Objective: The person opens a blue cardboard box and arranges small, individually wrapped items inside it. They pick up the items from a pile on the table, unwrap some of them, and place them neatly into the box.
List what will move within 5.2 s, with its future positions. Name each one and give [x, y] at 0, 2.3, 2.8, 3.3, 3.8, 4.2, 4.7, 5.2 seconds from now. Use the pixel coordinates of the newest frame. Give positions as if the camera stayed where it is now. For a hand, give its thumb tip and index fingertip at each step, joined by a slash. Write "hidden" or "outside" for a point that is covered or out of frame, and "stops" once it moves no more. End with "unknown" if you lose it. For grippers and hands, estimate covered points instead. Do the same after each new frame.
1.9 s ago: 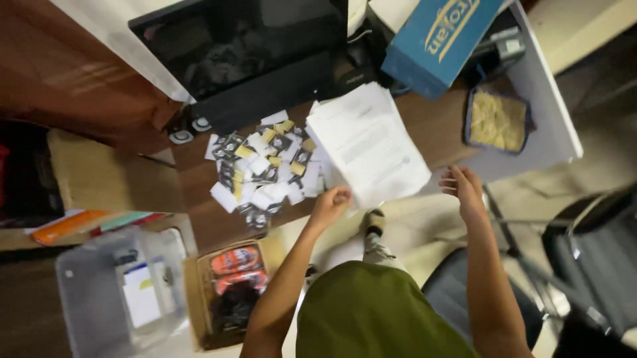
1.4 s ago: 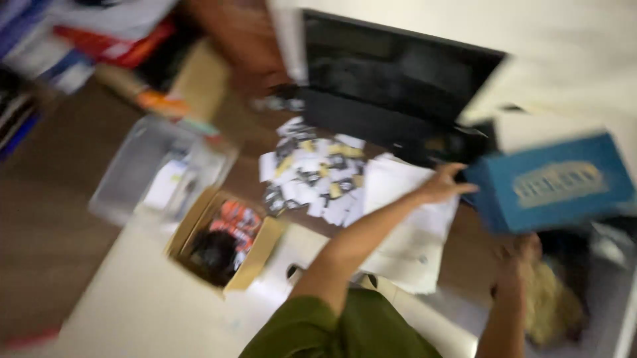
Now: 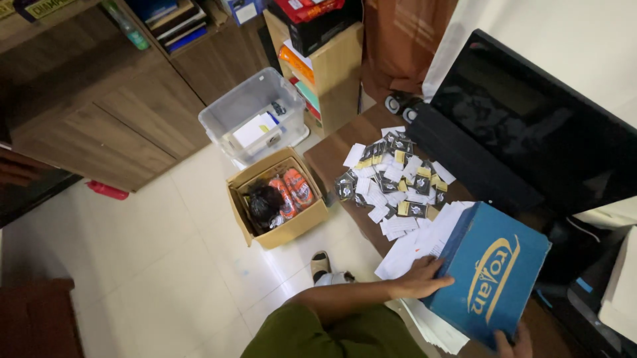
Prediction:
blue cardboard shoe box: [488, 273] [508, 296] [506, 283] [506, 290] [510, 298] [521, 302] [493, 283] [490, 279]
left hand: [454, 282]/[446, 258] [441, 272]/[444, 243] [440, 267]/[445, 239] [427, 262]/[436, 240] [415, 199]/[420, 193] [443, 184]/[457, 183] [440, 184]/[442, 183] [440, 191]/[454, 182]

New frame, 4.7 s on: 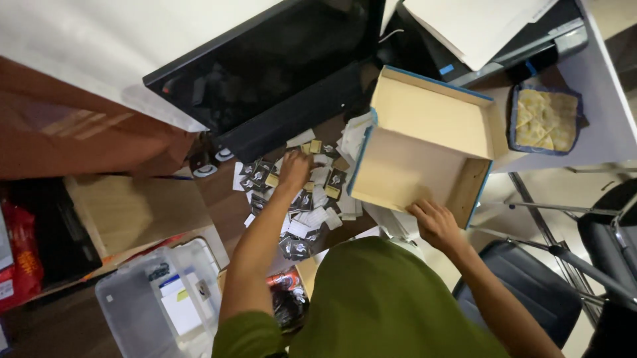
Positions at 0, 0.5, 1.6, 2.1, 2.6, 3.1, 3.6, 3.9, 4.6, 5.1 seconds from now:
black and gold wrapped packet: hidden [326, 182] [406, 188] [410, 176] [411, 172] [407, 198] [384, 176] [369, 166] [373, 172] [373, 172]
left hand: [311, 167]/[310, 163] [325, 177]/[315, 160] [394, 167]/[402, 151] [394, 157]/[405, 148] [399, 165]/[407, 144] [405, 192]/[414, 175] [369, 161]/[361, 142] [370, 171]/[361, 158] [317, 186]/[314, 180] [335, 179]/[330, 163]
right hand: [421, 215]/[412, 210] [394, 207]/[411, 172] [411, 187]/[403, 185] [415, 191]/[414, 182] [412, 193]/[422, 170] [411, 207]/[407, 218] [392, 181]/[384, 187] [374, 176]/[376, 182] [401, 190]/[411, 190] [415, 197]/[421, 198]

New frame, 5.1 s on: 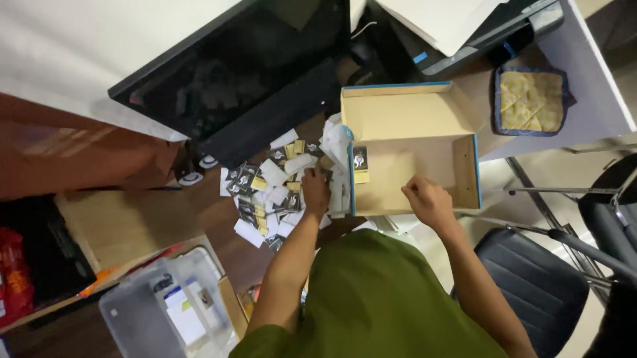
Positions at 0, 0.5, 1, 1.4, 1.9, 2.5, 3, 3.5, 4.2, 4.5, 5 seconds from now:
black and gold wrapped packet: [323, 189] [326, 185] [323, 179] [355, 187] [379, 168] stops
black and gold wrapped packet: hidden hidden hidden hidden hidden hidden hidden hidden hidden [310, 173] [352, 178]
left hand: [325, 180]/[319, 164] [324, 184]/[319, 177] [311, 180]/[305, 173] [349, 185]/[346, 166] [359, 181]/[349, 162] [356, 184]/[344, 161] [342, 205]/[332, 184] [297, 169]/[297, 163] [287, 168]/[287, 158] [299, 175]/[293, 163] [349, 181]/[343, 176]
right hand: [402, 190]/[409, 190] [404, 188]/[409, 188] [392, 188]/[393, 181] [360, 189]/[360, 178] [381, 162]/[385, 156] [379, 158]/[387, 150] [401, 162]/[405, 159] [422, 177]/[424, 180] [420, 182]/[423, 183] [389, 181]/[390, 178] [400, 177]/[404, 173]

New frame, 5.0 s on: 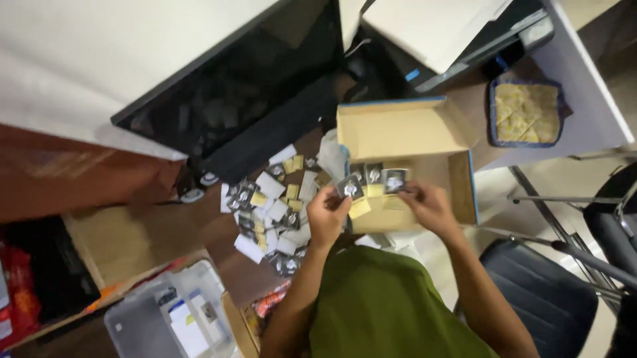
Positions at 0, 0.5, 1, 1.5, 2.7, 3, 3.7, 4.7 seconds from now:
black and gold wrapped packet: [353, 195] [370, 187] [400, 190] [420, 180] [418, 175] stops
left hand: [350, 198]/[344, 192] [369, 193]/[361, 183] [400, 195]/[391, 183] [401, 195]/[408, 175] [289, 182]/[283, 170] [286, 162]/[280, 159] [292, 180]/[297, 173] [414, 192]/[423, 179]
right hand: [400, 194]/[405, 191] [406, 189]/[409, 183] [418, 188]/[416, 189] [431, 183]/[436, 188] [402, 223]/[407, 208] [416, 237]/[423, 224] [391, 220]/[398, 209] [454, 189]/[458, 186]

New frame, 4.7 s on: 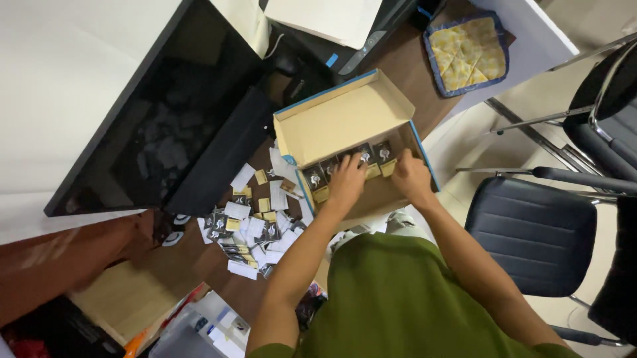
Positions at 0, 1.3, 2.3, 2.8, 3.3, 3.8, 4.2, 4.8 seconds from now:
black and gold wrapped packet: [385, 158] [371, 155] stops
black and gold wrapped packet: hidden hidden [232, 178] [378, 163] [391, 146] stops
left hand: [360, 180]/[364, 165] [270, 188]/[268, 182] [235, 186]/[229, 186] [374, 172]/[369, 163] [383, 153]/[381, 149] [380, 152]/[381, 144] [383, 155]/[382, 151] [381, 156]/[380, 154]
right hand: [398, 163]/[400, 159] [371, 172]/[384, 158] [422, 168]/[432, 171] [412, 156]/[419, 150] [420, 157]/[426, 151] [426, 156]/[430, 147] stops

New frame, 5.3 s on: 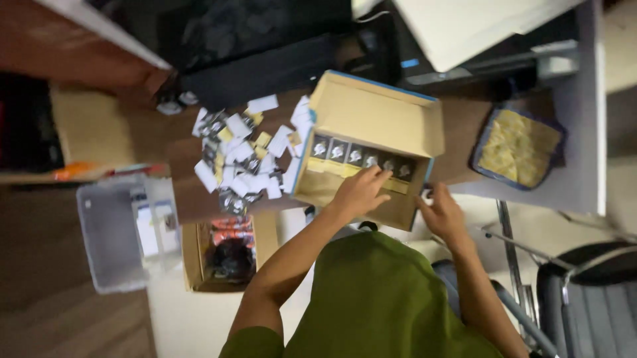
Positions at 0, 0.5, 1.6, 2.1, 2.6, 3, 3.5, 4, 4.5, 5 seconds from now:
blue cardboard shoe box: [370, 149] [348, 149] [356, 139] stops
black and gold wrapped packet: hidden hidden hidden hidden [286, 180] [331, 165] [318, 161] [316, 159] [304, 155] hidden
black and gold wrapped packet: hidden hidden [240, 118] [258, 141] [282, 172] [276, 167] [289, 182] [291, 183] [285, 174] [344, 158]
left hand: [387, 199]/[388, 173] [270, 160]/[268, 155] [248, 130]/[239, 112] [253, 182]/[257, 170] [274, 175]/[282, 154] [274, 158]/[276, 142] [291, 171]/[293, 167] [293, 173]/[296, 165] [288, 164]/[291, 156] [300, 155]/[302, 141]
right hand: [416, 200]/[428, 189] [373, 179]/[388, 166] [306, 182]/[325, 171] [258, 176]/[270, 161] [297, 183]/[301, 173] [332, 176]/[339, 172] [316, 155]/[325, 160] [312, 171]/[327, 147] [299, 165]/[314, 165] [341, 171]/[343, 172]

